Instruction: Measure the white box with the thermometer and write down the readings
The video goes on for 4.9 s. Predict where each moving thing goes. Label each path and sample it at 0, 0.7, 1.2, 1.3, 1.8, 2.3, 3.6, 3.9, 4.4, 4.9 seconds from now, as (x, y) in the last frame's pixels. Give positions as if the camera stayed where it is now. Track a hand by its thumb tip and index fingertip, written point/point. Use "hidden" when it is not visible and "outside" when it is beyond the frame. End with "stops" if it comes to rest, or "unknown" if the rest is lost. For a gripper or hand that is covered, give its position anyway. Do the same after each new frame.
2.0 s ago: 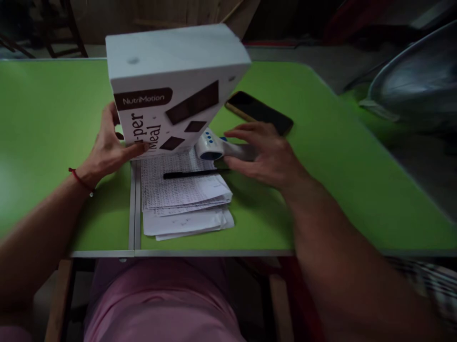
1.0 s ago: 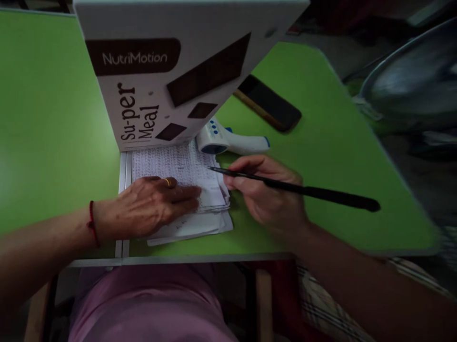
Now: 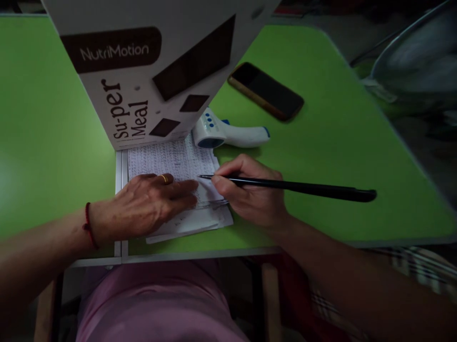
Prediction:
black pen: (287, 185) (289, 185) (290, 185) (290, 185) (290, 186) (297, 186) (294, 183) (293, 184) (256, 140) (164, 170)
right hand: (212, 177)/(219, 181) (213, 174)/(220, 180) (213, 177)/(220, 183) (213, 176)/(219, 183) (216, 175)/(221, 183) (218, 175)/(223, 181) (217, 174)/(223, 181) (217, 175)/(223, 181) (233, 151)/(228, 150) (201, 154)/(192, 153)

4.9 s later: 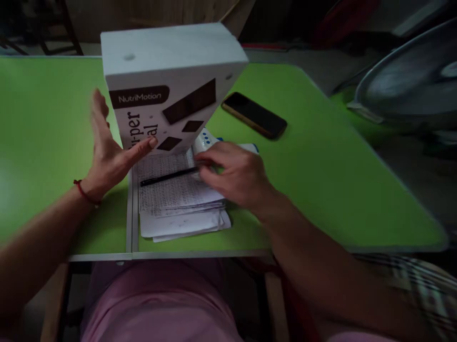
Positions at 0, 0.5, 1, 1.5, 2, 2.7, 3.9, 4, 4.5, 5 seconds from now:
white NutriMotion meal box: (169, 93) (168, 94) (184, 114) (190, 116) (189, 115) (188, 116) (160, 92) (161, 95) stops
white and blue infrared thermometer: (211, 143) (220, 137) (239, 139) (232, 133) (232, 132) (233, 132) (220, 145) stops
black pen: (171, 176) (169, 180) (169, 180) (169, 180) (169, 180) (169, 180) (169, 180) (169, 180) (191, 170) (289, 168)
right hand: (202, 164)/(195, 163) (211, 153)/(221, 137) (223, 162)/(210, 146) (216, 152)/(204, 142) (221, 150)/(204, 145) (218, 151)/(203, 155) (203, 161)/(193, 161) (192, 172)/(182, 167) (209, 166)/(207, 171) (230, 176)/(232, 175)

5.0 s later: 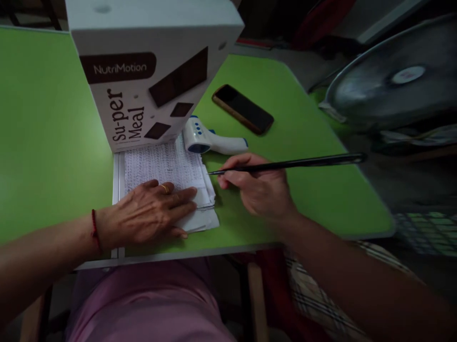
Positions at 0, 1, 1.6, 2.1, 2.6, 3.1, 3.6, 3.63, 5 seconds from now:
black pen: (287, 164) (273, 188) (275, 186) (276, 187) (277, 188) (278, 188) (283, 186) (283, 185) (280, 185)
right hand: (222, 172)/(224, 171) (209, 180)/(212, 187) (213, 180)/(214, 187) (212, 182)/(215, 187) (214, 180)/(216, 187) (213, 180)/(216, 187) (217, 178)/(219, 185) (218, 178)/(220, 185) (214, 178)/(217, 186)

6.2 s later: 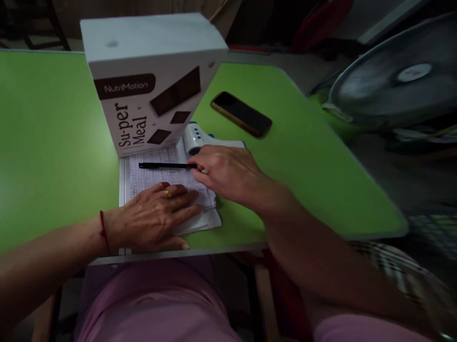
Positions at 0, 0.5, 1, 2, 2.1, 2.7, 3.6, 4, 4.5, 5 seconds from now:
white NutriMotion meal box: (151, 87) (151, 87) (150, 98) (179, 107) (178, 106) (179, 107) (144, 84) (159, 84) (166, 98) (166, 98)
white and blue infrared thermometer: (207, 141) (207, 141) (223, 125) (222, 120) (223, 120) (223, 121) (215, 132) (206, 144) (210, 147) (210, 147)
black pen: (173, 166) (173, 169) (173, 169) (173, 169) (173, 169) (173, 169) (173, 169) (173, 169) (175, 167) (251, 176)
left hand: (192, 248)/(200, 212) (131, 129)/(82, 77) (140, 143)/(125, 122) (161, 159)/(152, 134) (161, 159)/(152, 134) (163, 157)/(152, 130) (133, 139)/(117, 109) (140, 145)/(131, 117) (173, 196)/(184, 196) (173, 207)/(183, 207)
right hand: (193, 170)/(192, 173) (209, 153)/(206, 131) (211, 148)/(217, 136) (205, 145)/(198, 144) (206, 145)/(198, 144) (208, 145)/(198, 158) (207, 153)/(209, 126) (202, 158)/(204, 141) (191, 173)/(195, 177) (207, 177)/(214, 177)

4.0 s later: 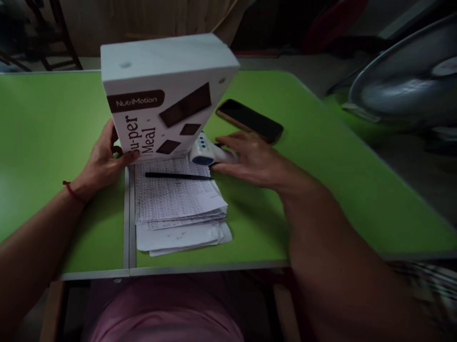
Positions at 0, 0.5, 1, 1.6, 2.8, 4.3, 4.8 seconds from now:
white NutriMotion meal box: (164, 98) (170, 108) stops
black pen: (179, 176) (181, 179) (282, 189) (291, 209) (286, 209) (283, 209) (289, 209)
left hand: (146, 156)/(138, 129) (179, 207)/(191, 206) (180, 218)/(191, 218) (182, 217)/(195, 217) stops
right hand: (210, 167)/(211, 149) (198, 183)/(203, 187) (215, 188)/(223, 188) (211, 197)/(215, 202) (210, 199)/(212, 205) (212, 197)/(216, 203) (214, 198)/(217, 204)

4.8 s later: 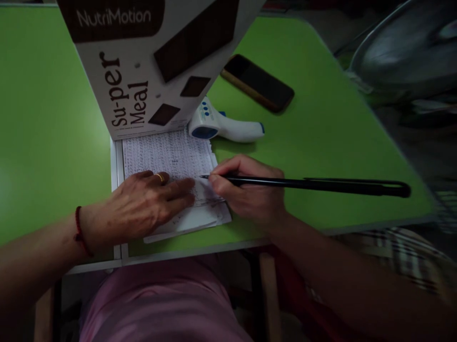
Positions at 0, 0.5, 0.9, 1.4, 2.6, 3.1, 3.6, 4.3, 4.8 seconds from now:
white NutriMotion meal box: (161, 57) (161, 57) (161, 57) (161, 57) (161, 57) (161, 57) (155, 46) (180, 65) (177, 67)
white and blue infrared thermometer: (221, 125) (221, 125) (221, 125) (221, 125) (221, 125) (221, 125) (237, 88) (263, 55) (253, 60)
black pen: (303, 184) (307, 181) (304, 182) (309, 180) hidden (171, 161) stops
right hand: (210, 176)/(214, 182) (211, 174)/(215, 180) (211, 174)/(216, 179) (212, 174)/(216, 180) (225, 161)/(227, 159) (204, 152)/(199, 153) (220, 120)/(232, 104) (227, 96)/(209, 102) (226, 100)/(207, 107)

